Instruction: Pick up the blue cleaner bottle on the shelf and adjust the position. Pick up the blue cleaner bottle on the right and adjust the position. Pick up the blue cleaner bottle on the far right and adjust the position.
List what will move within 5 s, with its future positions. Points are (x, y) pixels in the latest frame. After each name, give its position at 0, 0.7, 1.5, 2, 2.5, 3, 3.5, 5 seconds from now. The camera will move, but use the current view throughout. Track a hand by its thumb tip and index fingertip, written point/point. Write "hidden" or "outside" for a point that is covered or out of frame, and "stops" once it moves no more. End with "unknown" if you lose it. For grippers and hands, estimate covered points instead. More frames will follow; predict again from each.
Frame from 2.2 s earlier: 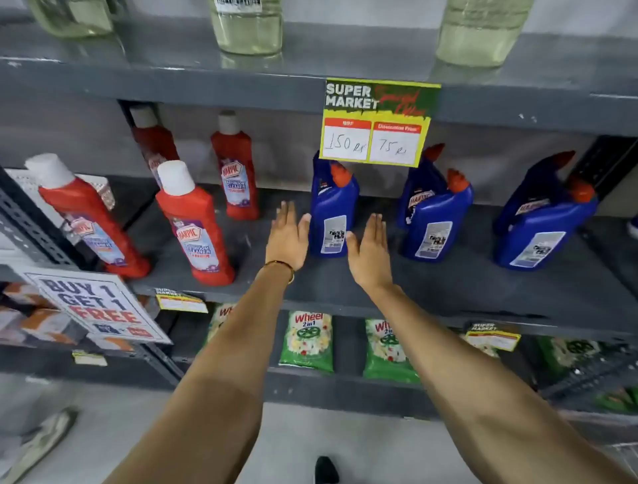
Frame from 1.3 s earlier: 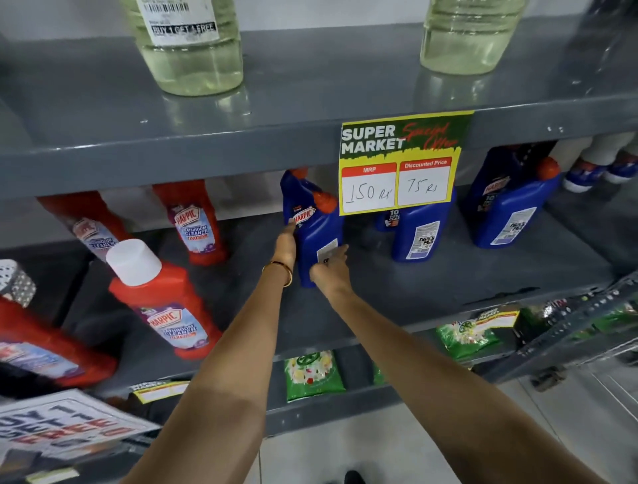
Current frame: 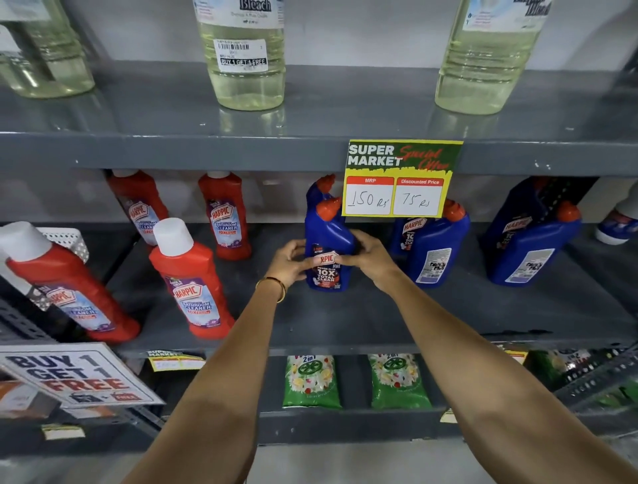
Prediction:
blue Harpic cleaner bottle: (329, 247) (328, 257) stops
blue Harpic cleaner bottle: (437, 247) (437, 247) (437, 246) (439, 239) (445, 237) (452, 234) (434, 242) (436, 255)
left hand: (321, 259)/(312, 245) (321, 276)/(308, 273) (413, 240)/(415, 246) (418, 238)/(420, 249) (436, 239)/(435, 250) (446, 233)/(442, 237) (438, 253)/(427, 245) (510, 236)/(513, 249)
right hand: (333, 262)/(338, 237) (348, 276)/(370, 252) (431, 278)/(442, 258) (437, 273)/(434, 248) (425, 274)/(437, 227) (444, 271)/(438, 233) (447, 265)/(447, 239) (544, 262)/(540, 260)

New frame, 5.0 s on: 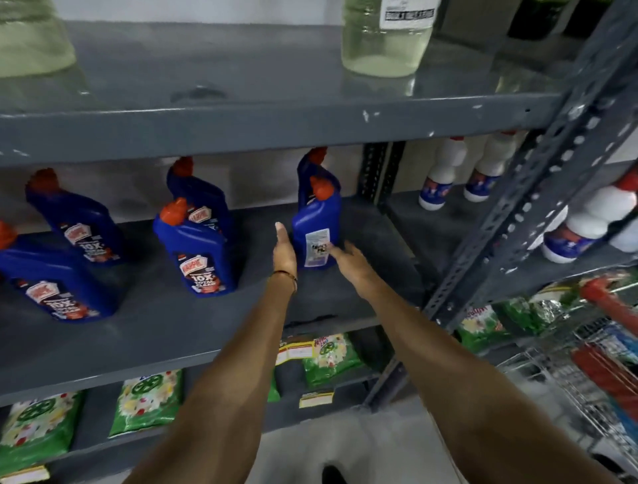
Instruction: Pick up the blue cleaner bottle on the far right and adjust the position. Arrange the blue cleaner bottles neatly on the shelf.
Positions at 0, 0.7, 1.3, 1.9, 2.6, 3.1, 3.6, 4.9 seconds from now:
blue Harpic cleaner bottle: (317, 227) (321, 208) (327, 216) (326, 217) (331, 227) (333, 230) (342, 254) (350, 267)
left hand: (281, 221)/(305, 232) (300, 203)/(313, 217) (313, 207)/(327, 218) (325, 229)/(311, 229) (307, 238)/(316, 247) (307, 244)/(316, 251) (319, 263)/(327, 272) (303, 273)/(312, 291)
right hand: (326, 243)/(336, 240) (309, 251)/(320, 211) (318, 254)/(314, 218) (340, 241)/(342, 217) (346, 253)/(339, 245) (345, 256)/(339, 246) (373, 263)/(357, 268) (388, 268)/(374, 277)

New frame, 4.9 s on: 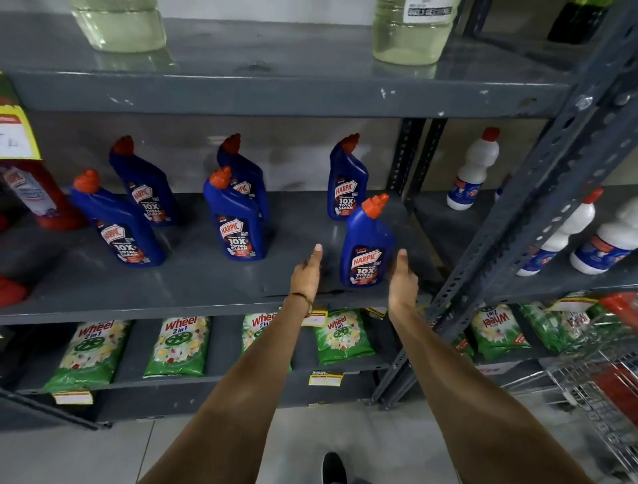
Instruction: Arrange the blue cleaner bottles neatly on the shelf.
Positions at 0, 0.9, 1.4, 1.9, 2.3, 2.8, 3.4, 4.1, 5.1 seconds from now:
blue Harpic cleaner bottle: (120, 225) (120, 225) (120, 225) (120, 225) (120, 225) (120, 225) (120, 225) (120, 225) (95, 254)
blue Harpic cleaner bottle: (235, 219) (235, 219) (234, 218) (224, 239) (222, 251) (228, 248) stops
left hand: (323, 246)/(329, 265) (190, 226)/(207, 238) (195, 211)/(233, 219) (192, 234)/(221, 243) (192, 247)/(221, 255) (198, 249)/(221, 257) (99, 256)/(126, 266) (57, 217)/(98, 231) (66, 249)/(70, 261)
right hand: (402, 251)/(389, 260) (272, 229)/(278, 239) (263, 216)/(249, 220) (252, 236)/(241, 239) (249, 247)/(241, 252) (254, 246)/(248, 252) (225, 280)/(231, 288) (149, 218)/(163, 230) (115, 247)/(132, 253)

